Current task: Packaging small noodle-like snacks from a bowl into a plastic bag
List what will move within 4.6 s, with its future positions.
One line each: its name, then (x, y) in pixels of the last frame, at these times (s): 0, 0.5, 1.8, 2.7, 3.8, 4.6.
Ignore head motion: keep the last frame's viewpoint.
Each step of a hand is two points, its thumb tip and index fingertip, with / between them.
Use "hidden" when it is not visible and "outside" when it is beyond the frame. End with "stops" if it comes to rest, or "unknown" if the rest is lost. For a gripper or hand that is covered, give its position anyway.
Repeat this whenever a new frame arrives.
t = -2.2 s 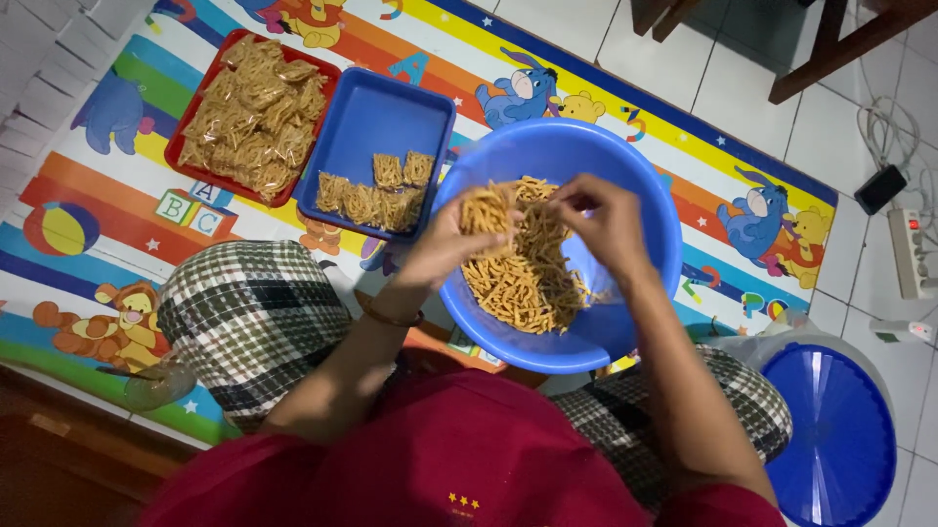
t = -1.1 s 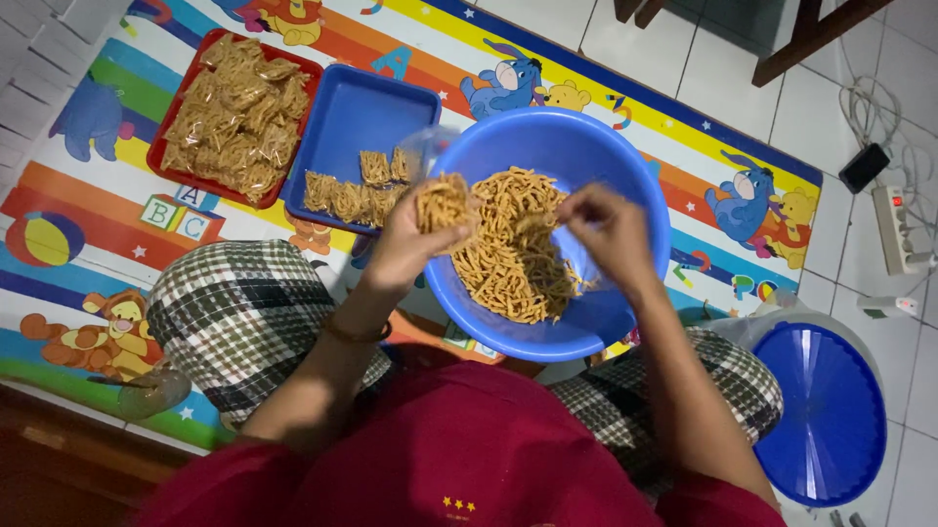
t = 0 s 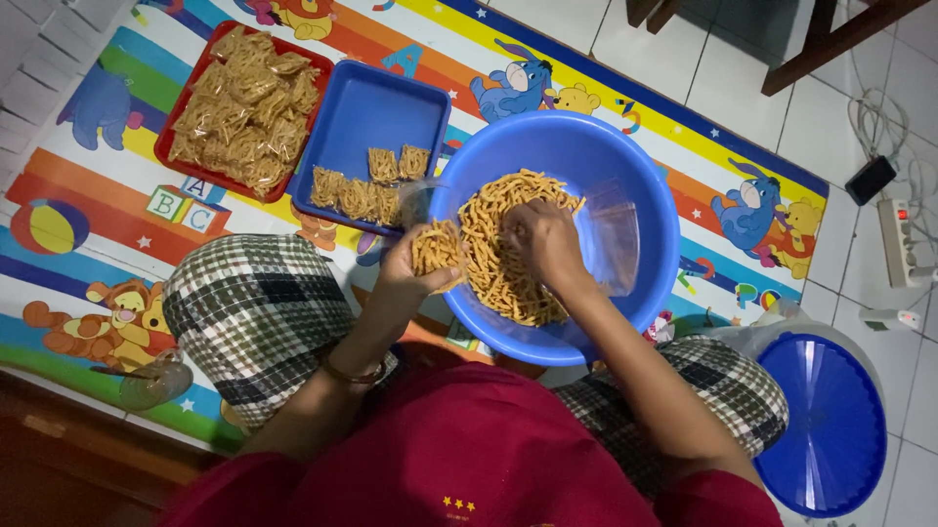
small clear plastic snack bag: (434, 249) (437, 250) (507, 352) (505, 347) (527, 328) (542, 354)
left hand: (460, 276)/(446, 236) (461, 274)/(446, 235) (527, 366)/(528, 331) (521, 323)/(519, 323) (540, 294)/(551, 269) (558, 321)/(588, 305)
right hand: (508, 237)/(514, 229) (510, 234)/(515, 228) (514, 320)/(520, 323) (513, 321)/(512, 317) (546, 269)/(557, 268) (698, 260)/(703, 264)

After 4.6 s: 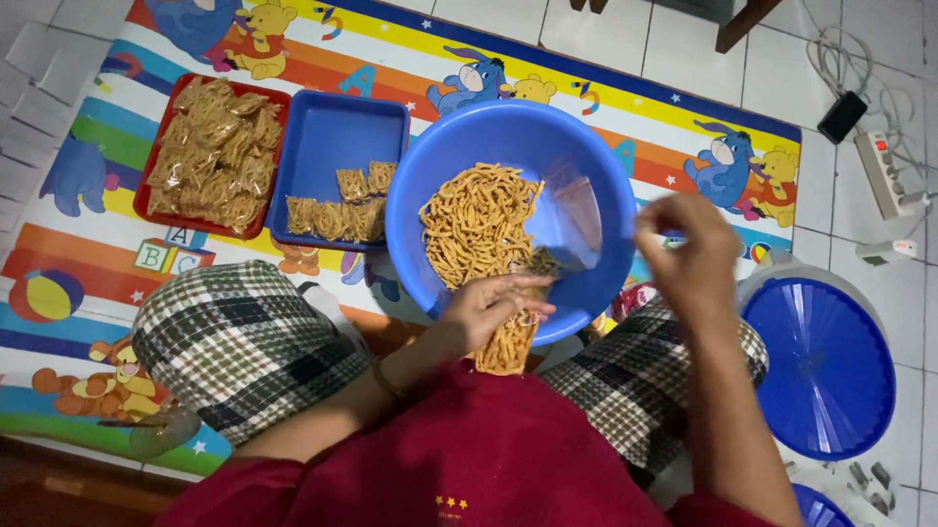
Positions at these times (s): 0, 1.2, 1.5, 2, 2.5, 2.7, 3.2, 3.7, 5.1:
small clear plastic snack bag: (507, 337) (507, 346) (505, 340) (496, 356) (494, 364) (492, 362) (503, 334) (524, 236) (291, 146)
left hand: (517, 302)/(544, 282) (509, 315)/(506, 315) (508, 313)/(506, 311) (501, 320)/(505, 323) (478, 335)/(496, 346) (473, 338)/(483, 351) (500, 306)/(488, 291) (512, 261)/(512, 215) (287, 134)/(266, 125)
right hand: (641, 220)/(645, 223) (797, 281)/(791, 258) (567, 310)/(564, 282) (513, 325)/(511, 314) (523, 335)/(514, 343) (527, 342)/(516, 349) (505, 353)/(498, 299) (516, 258)/(525, 219) (589, 201)/(628, 111)

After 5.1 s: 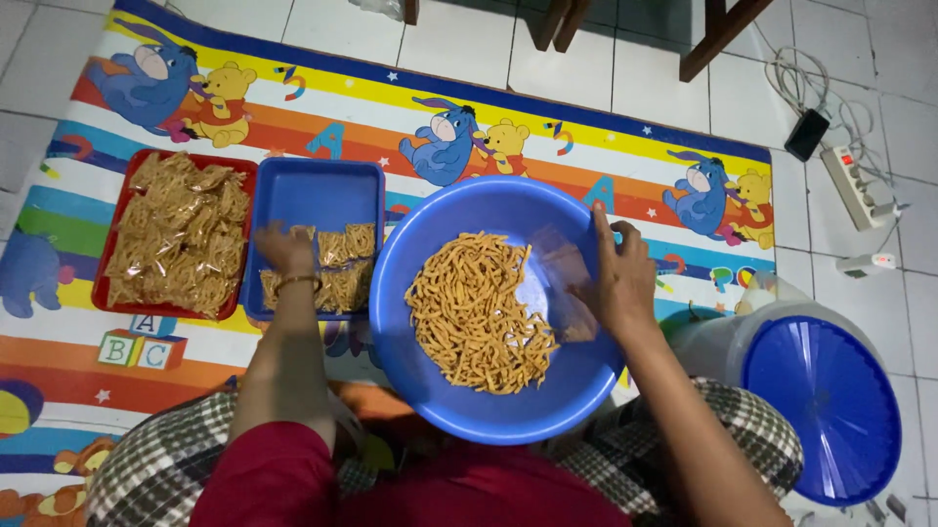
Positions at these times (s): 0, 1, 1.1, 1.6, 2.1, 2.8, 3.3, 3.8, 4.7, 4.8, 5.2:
small clear plastic snack bag: (300, 243) (327, 252) stops
small clear plastic snack bag: (564, 278) (550, 288) (546, 293) (530, 306) (528, 309) (512, 293) (481, 269) (459, 241) (481, 283) (486, 285) (500, 314)
left hand: (299, 229)/(280, 223) (531, 258)/(508, 211) (532, 254)/(515, 212) (532, 287)/(532, 255) (527, 273)/(527, 270) (507, 276)/(506, 268) (450, 254)/(454, 246) (440, 244)/(436, 247) (453, 274)/(465, 258) (461, 283)/(474, 264) (478, 300)/(491, 278)
right hand: (574, 286)/(598, 206) (568, 260)/(572, 253) (557, 271)/(560, 262) (546, 264)/(548, 260) (536, 267)/(537, 267) (530, 265)/(530, 235) (517, 256)/(514, 234) (484, 316)/(466, 278) (521, 276)/(514, 263) (527, 268)/(521, 252) (496, 291)/(495, 282)

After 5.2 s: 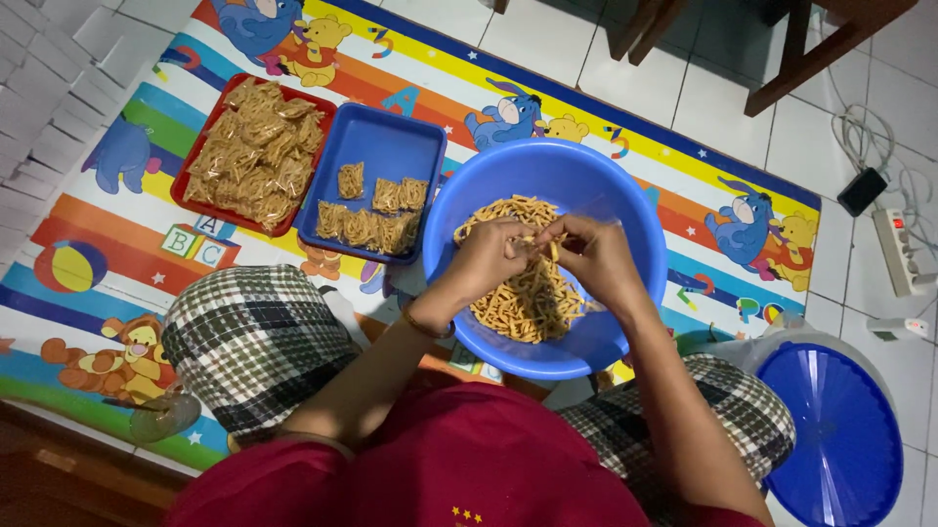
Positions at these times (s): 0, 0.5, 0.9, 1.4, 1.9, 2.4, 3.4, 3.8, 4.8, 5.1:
small clear plastic snack bag: (539, 275) (545, 287) (535, 252) (531, 250) (532, 252) (548, 288) stops
right hand: (539, 251)/(540, 242) (546, 258)/(542, 247) (564, 286)/(561, 270) (535, 311)/(554, 274) (544, 316)/(546, 305) (558, 277)/(556, 263) (538, 252)/(539, 241) (542, 262)/(542, 254) (558, 244)/(550, 253) (543, 247)/(539, 247)

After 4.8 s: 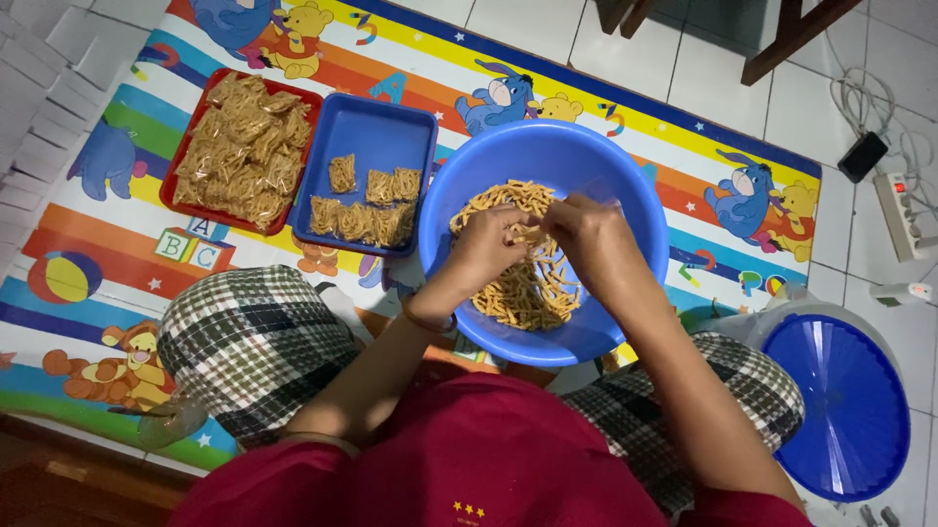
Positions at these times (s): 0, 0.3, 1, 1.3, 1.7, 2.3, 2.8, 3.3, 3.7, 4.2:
small clear plastic snack bag: (545, 271) (544, 272) (540, 272) (539, 268) (529, 244) (524, 204) (533, 211) (535, 215) (538, 223) (553, 221)
left hand: (520, 240)/(535, 220) (518, 239)/(527, 230) (515, 232)/(528, 217) (511, 233)/(527, 203) (507, 235)/(530, 206) (493, 175)/(516, 185) (509, 200)/(528, 190) (512, 193)/(535, 173) (516, 195)/(534, 177) (526, 205)/(545, 203)
right hand: (556, 227)/(548, 237) (541, 231)/(537, 231) (533, 236)/(533, 221) (532, 230)/(526, 226) (535, 254)/(526, 242) (560, 212)/(558, 202) (557, 223)/(564, 207) (563, 223)/(564, 215) (568, 226)/(573, 217) (576, 224)/(582, 219)

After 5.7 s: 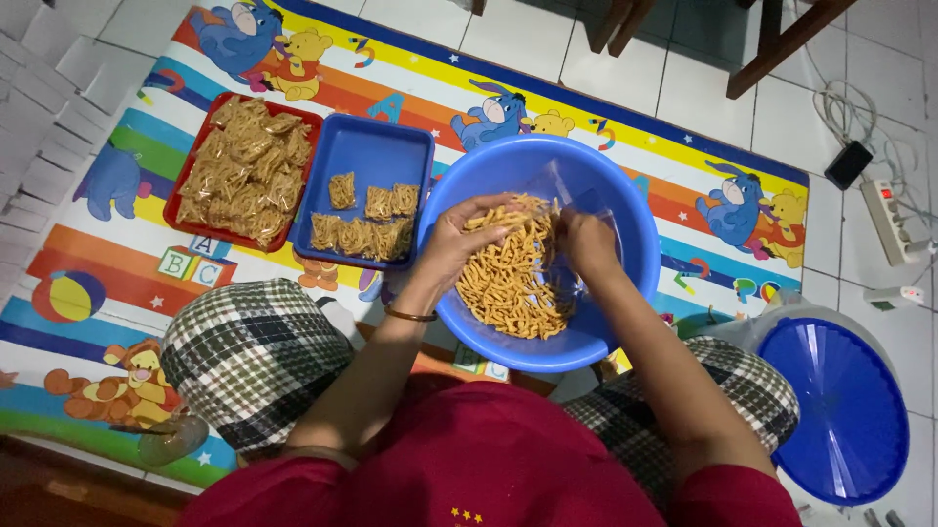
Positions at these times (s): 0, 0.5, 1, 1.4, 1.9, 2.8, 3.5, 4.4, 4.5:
small clear plastic snack bag: (498, 221) (501, 221) (503, 222) (510, 230) (502, 214) (502, 214) (510, 226) stops
single long noodle snack stick: hidden hidden (594, 203) (522, 214) hidden hidden hidden hidden hidden
small bunch of noodle snacks: hidden hidden hidden hidden hidden (573, 230) (569, 206) (563, 203) (562, 203)
left hand: (508, 230)/(507, 194) (506, 224)/(507, 198) (508, 233)/(509, 199) (514, 244)/(515, 214) (506, 229)/(503, 197) (502, 230)/(498, 196) (516, 245)/(519, 214) stops
right hand: (563, 234)/(562, 222) (561, 248)/(566, 239) (614, 221)/(619, 210) (557, 214)/(553, 206) (554, 250)/(562, 220) (578, 252)/(576, 240) (578, 234)/(582, 224) (575, 200)/(571, 184) (577, 198)/(574, 180)

